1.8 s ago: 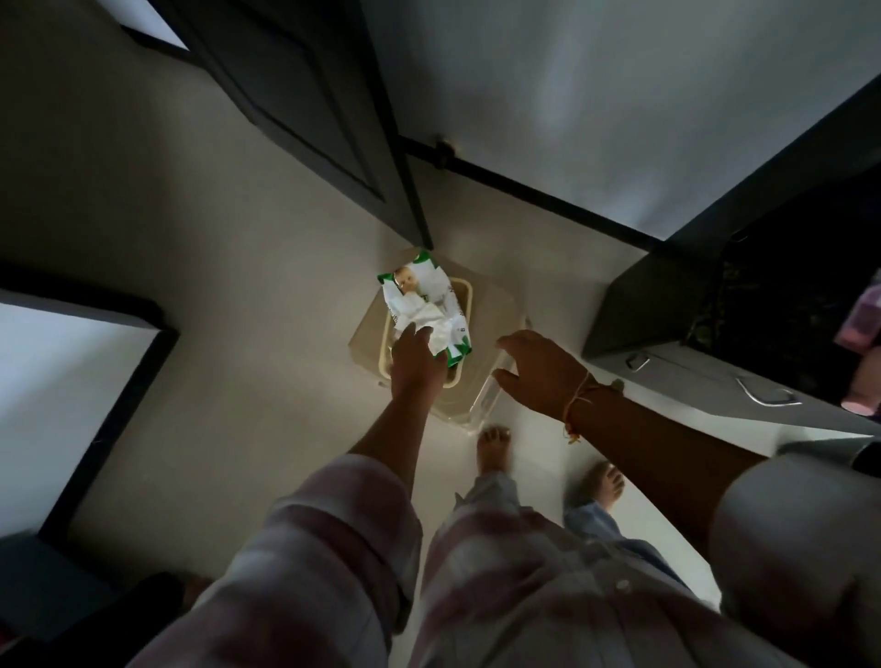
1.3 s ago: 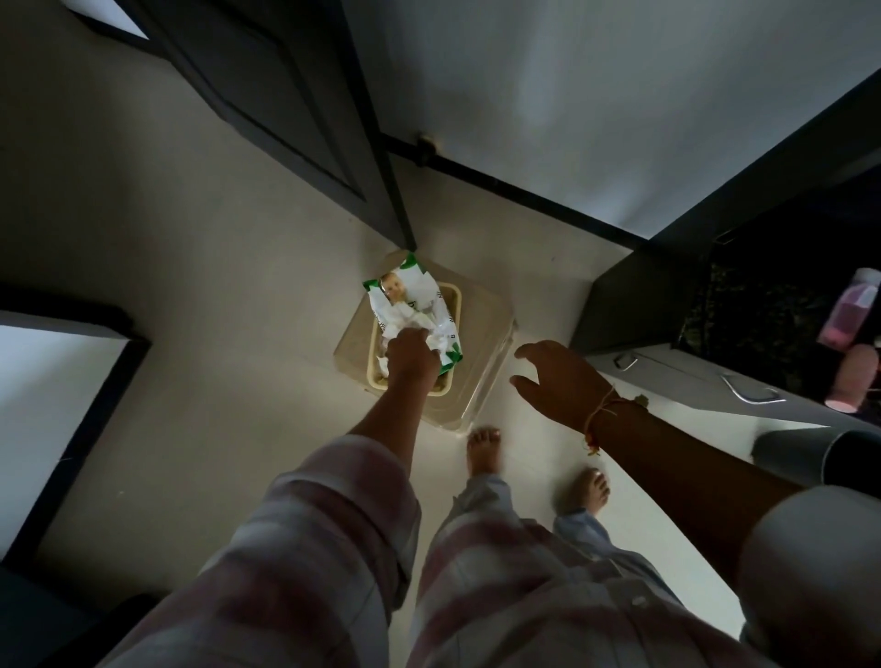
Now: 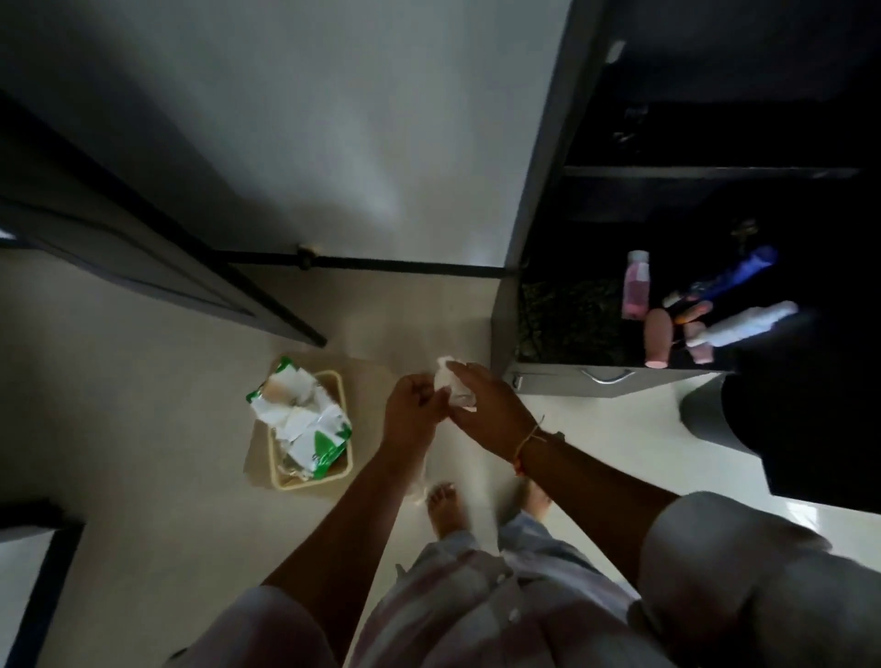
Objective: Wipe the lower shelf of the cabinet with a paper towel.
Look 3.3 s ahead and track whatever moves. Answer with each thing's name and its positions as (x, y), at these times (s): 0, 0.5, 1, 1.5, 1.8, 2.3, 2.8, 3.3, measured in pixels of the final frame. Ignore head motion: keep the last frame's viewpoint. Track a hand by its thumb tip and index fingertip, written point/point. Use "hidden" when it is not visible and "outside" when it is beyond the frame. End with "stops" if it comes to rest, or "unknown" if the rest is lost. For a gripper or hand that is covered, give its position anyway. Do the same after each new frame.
white paper towel: (453, 383) (583, 372) (599, 343) (603, 335) (584, 327) (548, 350) (527, 328) (603, 301)
left hand: (452, 390)/(441, 386) (589, 370)/(590, 366) (534, 358)/(527, 329) (521, 366)/(523, 342) (512, 365)/(519, 347) (513, 368)/(519, 353) (510, 362)/(522, 351) (519, 358)/(526, 342)
right hand: (448, 406)/(450, 364) (582, 393)/(581, 381) (606, 373)/(606, 361) (621, 347)/(618, 350) (594, 355)/(597, 349) (556, 372)/(545, 348) (531, 357)/(533, 334) (616, 332)/(609, 323)

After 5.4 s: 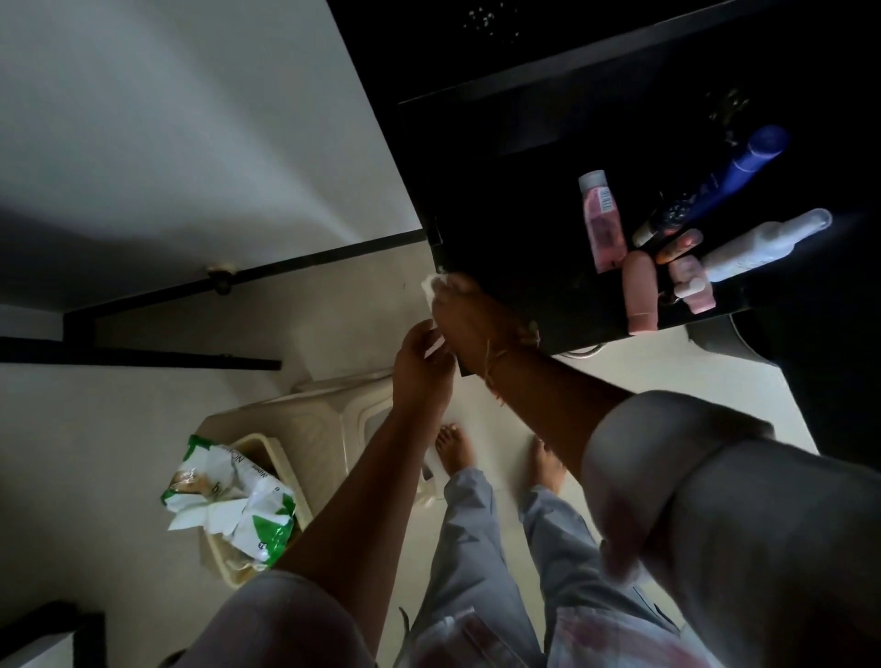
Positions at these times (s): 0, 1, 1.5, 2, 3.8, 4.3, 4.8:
white paper towel: (434, 288) (566, 285) (566, 290) (565, 301) (466, 338) (543, 299) (642, 324)
left hand: (450, 353)/(447, 332) (480, 355)/(472, 321) (484, 354)/(473, 319) (483, 354)/(471, 316) (456, 363)/(449, 323) (518, 346)/(515, 313) (728, 220)/(732, 164)
right hand: (436, 328)/(429, 304) (536, 399)/(534, 366) unknown

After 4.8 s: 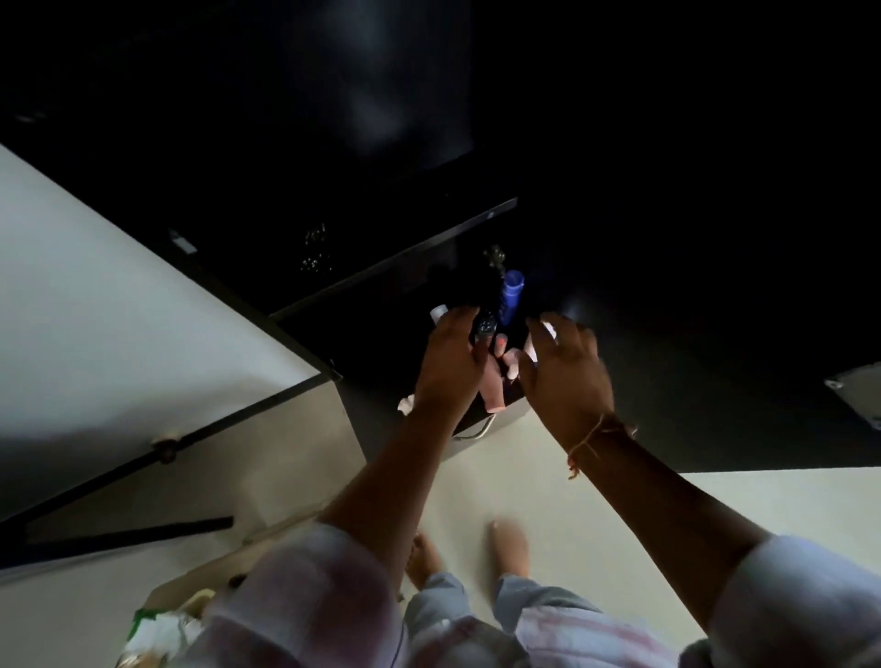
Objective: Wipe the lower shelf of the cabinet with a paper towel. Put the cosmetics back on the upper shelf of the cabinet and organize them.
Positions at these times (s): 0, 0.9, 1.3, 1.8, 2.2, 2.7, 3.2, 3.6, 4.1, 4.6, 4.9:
blue Nivea lotion bottle: (511, 295) (514, 300) (511, 284) (466, 266) (332, 221) (288, 208) (274, 192) (278, 202) (283, 214) stops
white spray bottle: (540, 337) (533, 347) (533, 339) (519, 289) (430, 189) (444, 163) stops
shiny pink tube with white cap: (440, 315) (440, 315) (440, 315) (440, 315) (440, 315) (440, 315) (440, 315) (440, 315) (440, 315) (440, 315) (453, 336)
left hand: (484, 335)/(477, 304) (507, 307)/(512, 269) (507, 283)/(506, 272) (465, 259)/(452, 230) (310, 184)/(281, 156) (269, 165)/(235, 141) (285, 171)/(235, 137) (322, 199)/(247, 141) (422, 353)/(422, 375) (457, 351)/(447, 338) (461, 343)/(447, 361)
right hand: (523, 353)/(534, 320) (547, 337)/(547, 337) (538, 332)/(543, 335) (530, 256)/(532, 244) (431, 134)/(435, 107) (434, 105)/(436, 94) (421, 119)/(438, 90) (424, 126)/(463, 74) (505, 351)/(502, 368) (499, 387)/(506, 402) (488, 391)/(494, 402)

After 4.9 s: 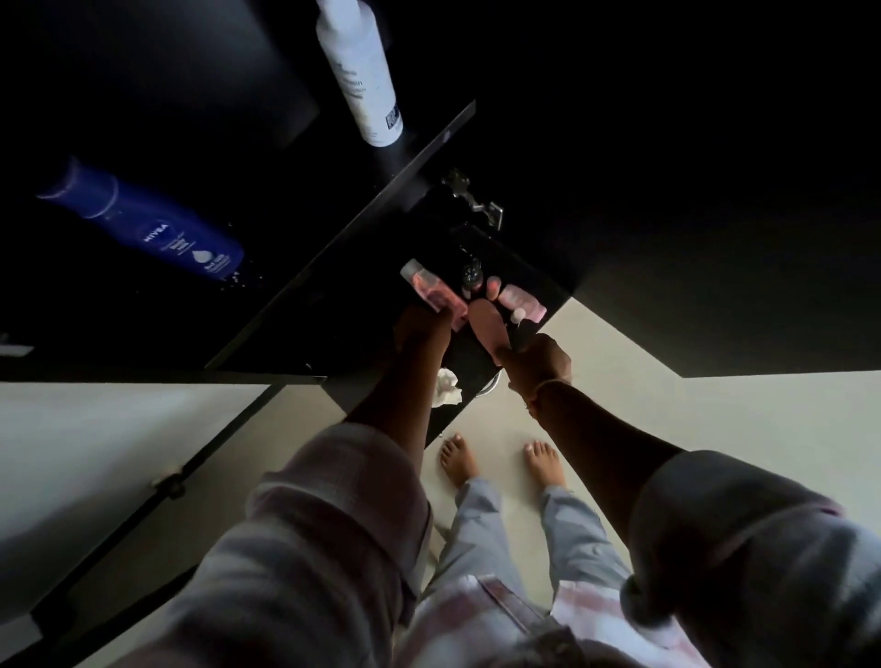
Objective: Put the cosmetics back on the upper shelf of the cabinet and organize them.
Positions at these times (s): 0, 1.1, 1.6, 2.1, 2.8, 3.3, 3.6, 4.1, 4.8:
shiny pink tube with white cap: (435, 292) (436, 290) (412, 312) (349, 310) hidden outside outside outside outside
peach rounded bottle: (489, 329) (483, 331) (478, 347) (492, 283) hidden hidden hidden hidden hidden
left hand: (448, 298)/(437, 321) (466, 314)/(442, 317) (421, 320)/(417, 335) (333, 373)/(334, 360) unknown
right hand: (496, 346)/(505, 354) (487, 351)/(493, 350) (480, 360)/(492, 373) (516, 346)/(549, 344) unknown

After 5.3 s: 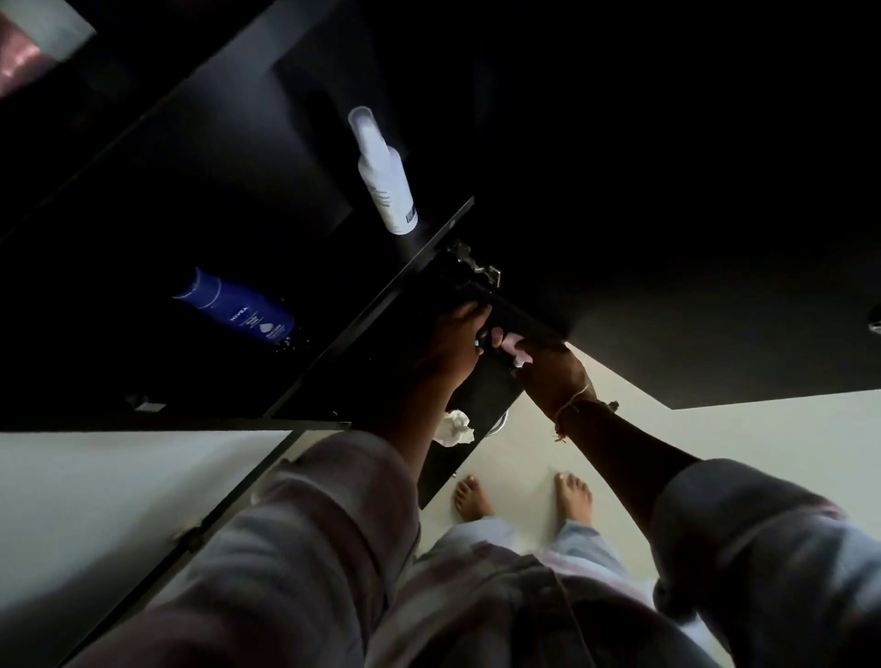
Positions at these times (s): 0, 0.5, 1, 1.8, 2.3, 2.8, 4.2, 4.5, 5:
cosmetic bottle with black patterned cap: (480, 337) (478, 336) (448, 353) hidden hidden hidden hidden hidden hidden
left hand: (479, 344)/(484, 300) (478, 332)/(481, 312) (457, 359)/(445, 333) unknown
right hand: (517, 370)/(504, 344) (501, 358)/(500, 353) (517, 361)/(513, 353) unknown

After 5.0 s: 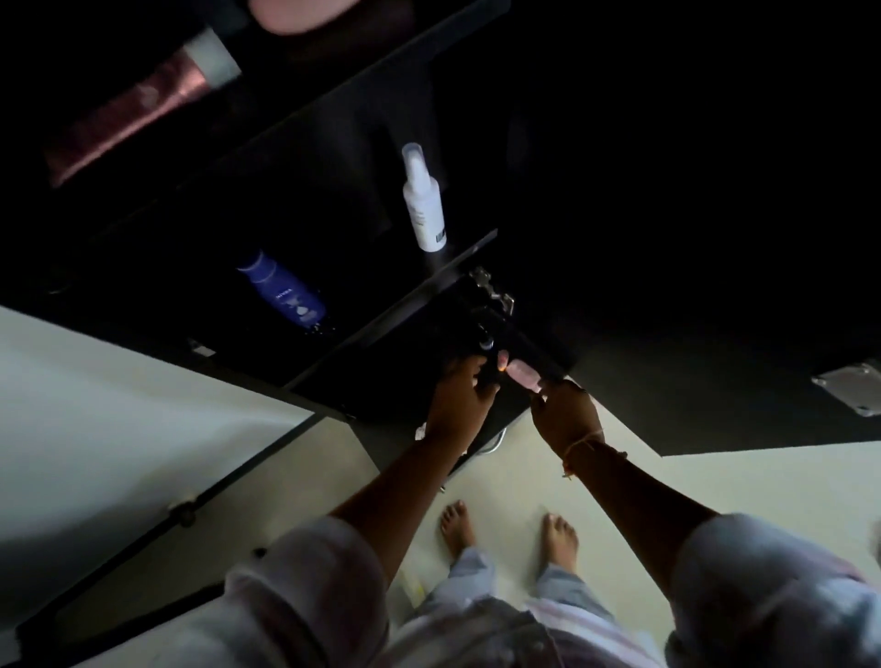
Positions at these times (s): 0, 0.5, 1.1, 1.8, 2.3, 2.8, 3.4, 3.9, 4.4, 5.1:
small pale pink bottle: (524, 375) (519, 370) (520, 378) (439, 324) (435, 317) (437, 313) (433, 319) stops
small orange lip balm: (502, 361) (486, 364) (466, 367) (364, 368) (366, 368) (367, 367) (361, 367) hidden hidden hidden
pale blue nail polish with black cap: (486, 342) (486, 342) (486, 342) hidden hidden hidden (482, 350) (441, 314) (367, 256) (365, 260)
left hand: (498, 388)/(486, 361) (501, 362)/(506, 347) (463, 373)/(452, 359) (355, 362)/(351, 352) unknown
right hand: (538, 393)/(537, 383) (515, 373)/(511, 363) (513, 375)/(523, 390) (438, 326)/(444, 326) (441, 324)/(438, 310) (451, 309)/(454, 294) (479, 345)/(483, 338) (443, 321)/(445, 311) (366, 250)/(361, 238) (394, 268)/(403, 271)

